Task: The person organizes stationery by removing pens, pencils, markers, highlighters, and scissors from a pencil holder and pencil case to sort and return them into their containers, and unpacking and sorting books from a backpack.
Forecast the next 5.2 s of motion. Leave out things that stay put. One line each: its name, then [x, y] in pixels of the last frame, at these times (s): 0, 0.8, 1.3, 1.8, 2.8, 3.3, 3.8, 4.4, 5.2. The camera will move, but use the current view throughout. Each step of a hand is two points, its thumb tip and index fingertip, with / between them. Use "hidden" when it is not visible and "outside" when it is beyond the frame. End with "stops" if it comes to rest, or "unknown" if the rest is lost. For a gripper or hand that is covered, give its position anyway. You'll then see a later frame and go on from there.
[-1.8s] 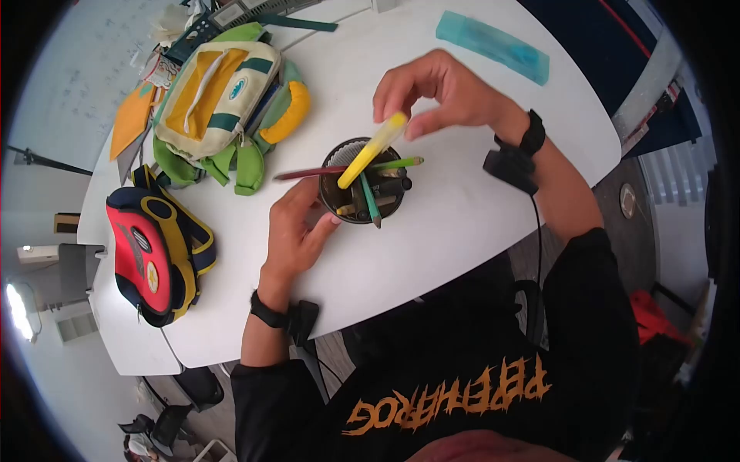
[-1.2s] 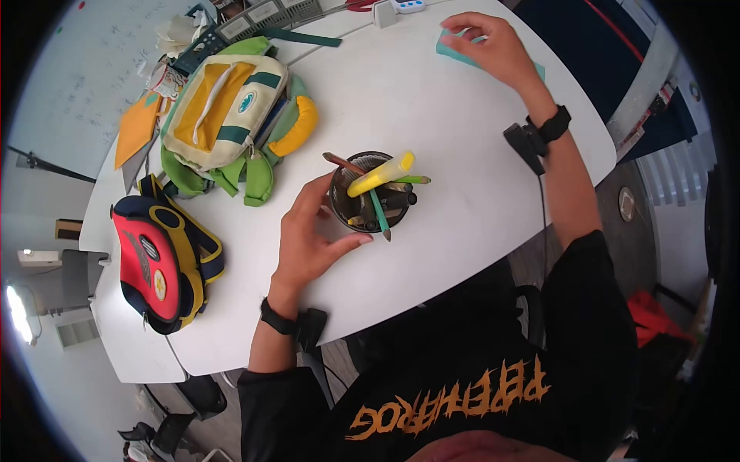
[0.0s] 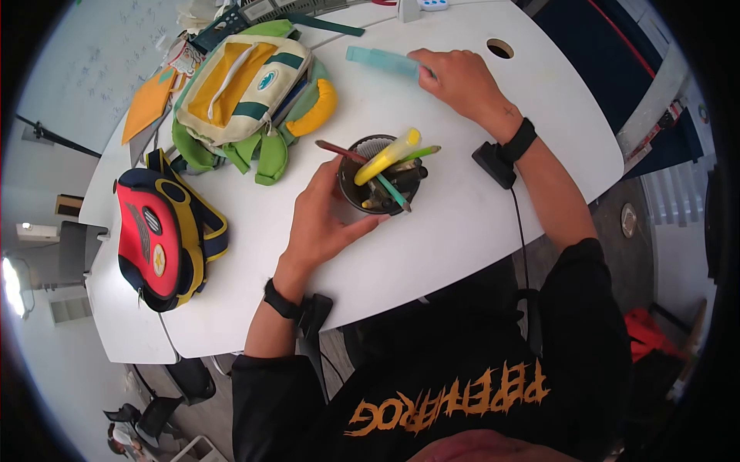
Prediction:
black mesh pen holder: [379, 176] [378, 178] [379, 177] [378, 178] [353, 157] [351, 157] [347, 164] [491, 27] [474, 34]
translucent teal pencil case: [402, 66] [417, 82] [407, 103] [422, 98] [427, 84] [407, 110] [417, 107] stops
yellow highlighter: [387, 157] [387, 157] [387, 157] [387, 157] [360, 135] [357, 138] [353, 135] hidden hidden
blue-handled scissors: hidden hidden hidden hidden [435, 82] [422, 105] [432, 112] stops
red pencil: [340, 151] [340, 151] [340, 151] [340, 151] [312, 138] [310, 141] [291, 150] hidden hidden
lime green pencil: [421, 152] [421, 152] [421, 152] [421, 152] [386, 124] [384, 121] [382, 118] hidden hidden
teal pencil: [393, 193] [393, 193] [393, 193] [393, 193] [369, 163] [368, 163] [363, 172] hidden hidden
left hand: [379, 220]/[348, 156] [382, 220]/[360, 163] [381, 220]/[359, 164] [378, 219]/[359, 164] [364, 198]/[333, 152] [366, 197]/[332, 151] [367, 203]/[323, 153] [353, 191]/[341, 158] [362, 195]/[355, 168]
right hand: [427, 73]/[420, 64] [443, 79]/[420, 67] [432, 111]/[417, 104] [438, 80]/[421, 80] [438, 83]/[447, 50] [415, 110]/[415, 67] [393, 194]/[364, 133] [490, 30]/[501, 9] [473, 42]/[487, 31]

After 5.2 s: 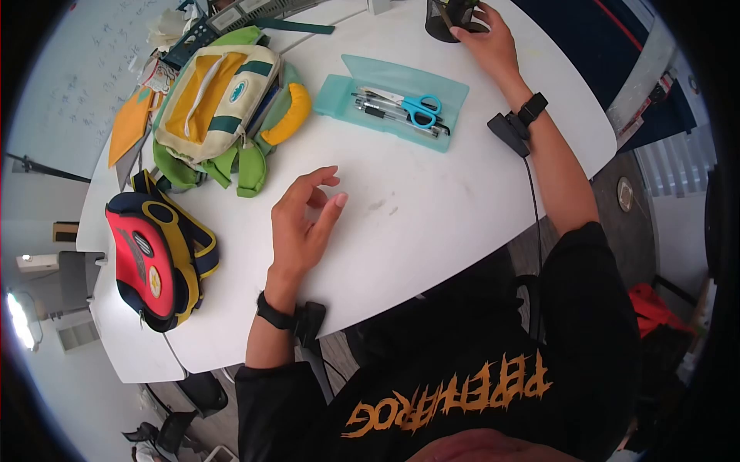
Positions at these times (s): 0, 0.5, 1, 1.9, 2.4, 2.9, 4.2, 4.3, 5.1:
black mesh pen holder: [449, 18] [431, 32] stops
translucent teal pencil case: [391, 106] [391, 106] [391, 106] [403, 81] [419, 77] stops
blue-handled scissors: [409, 106] [409, 106] hidden hidden [373, 152] [371, 152] [371, 154] [365, 168] [368, 173]
clear pen with black grip: hidden hidden hidden [411, 92] [411, 92] [411, 67] [369, 147] [383, 164] [377, 139]
white pen with yellow grip: hidden hidden hidden [413, 49] [330, 125] [324, 147] stops
clear pen with black cap: hidden hidden hidden hidden [361, 182] [352, 186] [352, 186] [347, 185] [343, 188]
right hand: [448, 27]/[462, 14] [377, 121]/[370, 88] [391, 127]/[384, 94] [408, 56]/[426, 51] [359, 142]/[354, 107] [409, 89]/[412, 62] [375, 145]/[372, 130] [373, 158]/[367, 141] [394, 141]/[389, 129]

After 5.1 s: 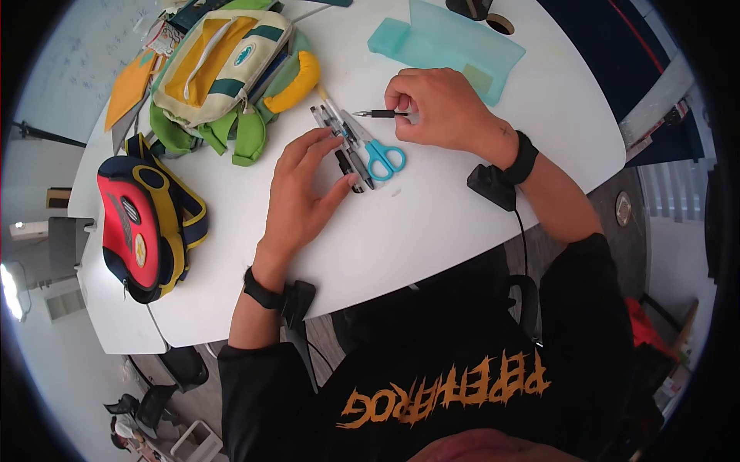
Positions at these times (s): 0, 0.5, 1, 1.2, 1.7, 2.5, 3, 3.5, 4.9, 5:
blue-handled scissors: [375, 150] [378, 142] [432, 72] [451, 55] [453, 61] [457, 77] stops
clear pen with black grip: [391, 113] [378, 127] [435, 54] [453, 38] [439, 59] [439, 93] stops
white pen with yellow grip: [333, 110] [333, 110] [333, 110] [333, 110] [333, 110] [338, 114] [405, 82] [431, 63] [434, 88] [434, 88]
clear pen with gray grip: [349, 154] [349, 154] [349, 154] [349, 154] [349, 154] [349, 154] [349, 154] [349, 154] [361, 142] [354, 149]
clear pen with black cap: [345, 164] [345, 164] [345, 164] [345, 164] [345, 164] [345, 164] [345, 164] [345, 164] [351, 189] [348, 190]
right hand: [405, 119]/[401, 107] [387, 146]/[374, 122] [430, 77]/[425, 60] [448, 60]/[448, 45] [439, 56]/[434, 44] [368, 155]/[360, 138] [429, 92]/[421, 80] [447, 65]/[443, 62] [375, 173]/[371, 142] [376, 168]/[367, 141]

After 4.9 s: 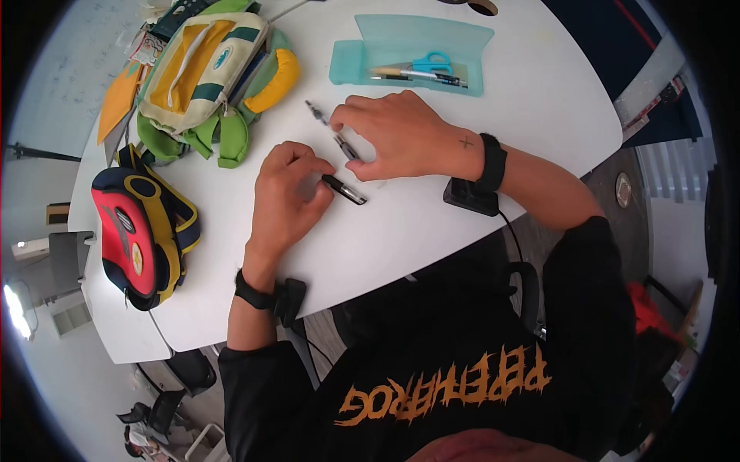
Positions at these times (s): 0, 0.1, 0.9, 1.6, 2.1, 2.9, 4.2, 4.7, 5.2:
clear pen with gray grip: [336, 135] [329, 143] [399, 61] [406, 60] hidden hidden hidden hidden hidden
clear pen with black cap: [334, 184] [331, 185] [330, 173] [338, 163] [372, 55] [429, 58] hidden hidden hidden
left hand: [320, 188]/[326, 171] [318, 190]/[324, 175] [313, 179]/[316, 163] [320, 177]/[325, 159] [304, 158]/[292, 132] [314, 163]/[306, 136] [320, 164]/[311, 140] stops
right hand: [358, 165]/[351, 134] [358, 160]/[347, 133] [448, 65]/[446, 58] [364, 170]/[357, 150] [400, 61]/[400, 55] [456, 53]/[455, 46] [415, 69]/[427, 63] [422, 78]/[424, 66] [417, 74]/[401, 29]

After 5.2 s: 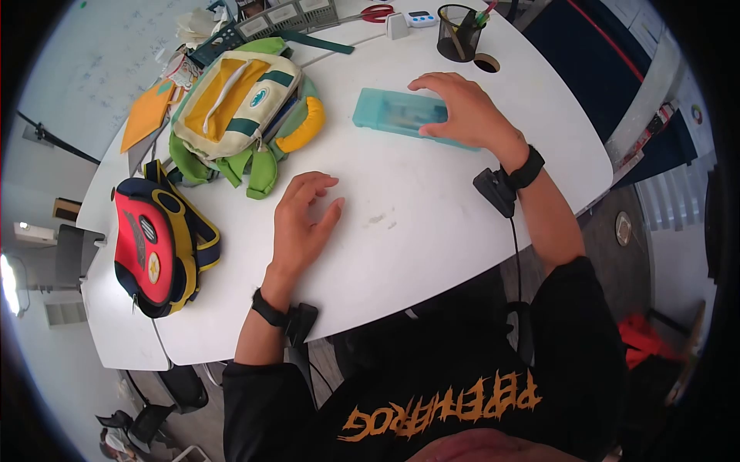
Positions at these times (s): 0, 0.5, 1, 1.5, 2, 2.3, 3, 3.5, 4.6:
black mesh pen holder: [459, 33] [459, 33] [459, 33] [459, 33] [457, 31] [446, 36] [401, 83] [452, 49] [426, 56]
translucent teal pencil case: [419, 118] [437, 109] [506, 81] [529, 70] stops
red pencil: hidden hidden hidden hidden [484, 9] [474, 9] [356, 147] [355, 160] [357, 177]
lime green pencil: [482, 16] [482, 16] [482, 16] [482, 16] [476, 21] [464, 24] [393, 116] [427, 160] [427, 160]
black marker: hidden hidden hidden hidden hidden hidden [376, 111] [373, 109] [361, 117]
black marker: hidden hidden hidden hidden hidden hidden hidden [390, 110] [377, 119]
plain wooden pencil: hidden hidden hidden hidden hidden hidden hidden [404, 113] [387, 126]
right hand: [426, 129]/[414, 89] [443, 124]/[433, 88] [519, 96]/[512, 69] [512, 57]/[533, 39] [445, 57]/[479, 32] [438, 54]/[461, 30] [430, 86]/[394, 65] [467, 69]/[465, 29] [400, 115]/[375, 96]

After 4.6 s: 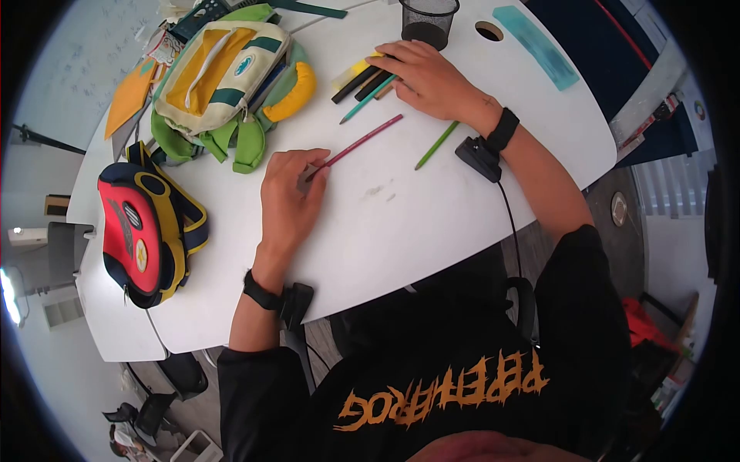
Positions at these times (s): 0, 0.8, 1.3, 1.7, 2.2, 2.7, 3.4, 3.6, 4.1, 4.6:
black mesh pen holder: [428, 20] [425, 22] [347, 52] stops
yellow highlighter: [351, 74] [338, 118] [338, 118] [338, 118] [338, 118] [338, 118] [338, 118] [338, 118] [352, 112] [338, 103]
red pencil: [356, 144] [362, 164] [354, 172] stops
lime green pencil: [439, 142] [439, 142] [439, 142] [424, 128] [396, 109] [428, 32] [439, 22] [417, 46] [376, 68] [376, 68]
teal pencil: [369, 98] [355, 145] stops
black marker: [356, 82] [344, 143] [338, 155] [289, 131] [285, 117] [300, 45] [370, 71] [377, 69] stops
black marker: [373, 84] [374, 144] stops
plain wooden pencil: hidden [367, 123] [367, 123] [367, 123] [367, 123] [367, 123] [367, 123] [367, 123] [373, 121] [383, 118]
plain wooden pencil: [385, 91] [386, 147] stops
left hand: [322, 176]/[324, 159] [324, 172]/[319, 147] [325, 171]/[315, 155] [274, 149]/[261, 138] [266, 149]/[247, 144] [278, 67]/[265, 56] [368, 85]/[364, 70] [353, 96]/[341, 88] [344, 125]/[342, 110] [329, 139]/[324, 122]
right hand: [399, 80]/[372, 60] [432, 37]/[443, 6] [408, 86]/[398, 54] [437, 124]/[431, 115] [416, 110]/[404, 105] [424, 45]/[406, 31] [431, 33]/[424, 12] [409, 56]/[406, 32] [414, 118]/[412, 106] [411, 106]/[410, 103]

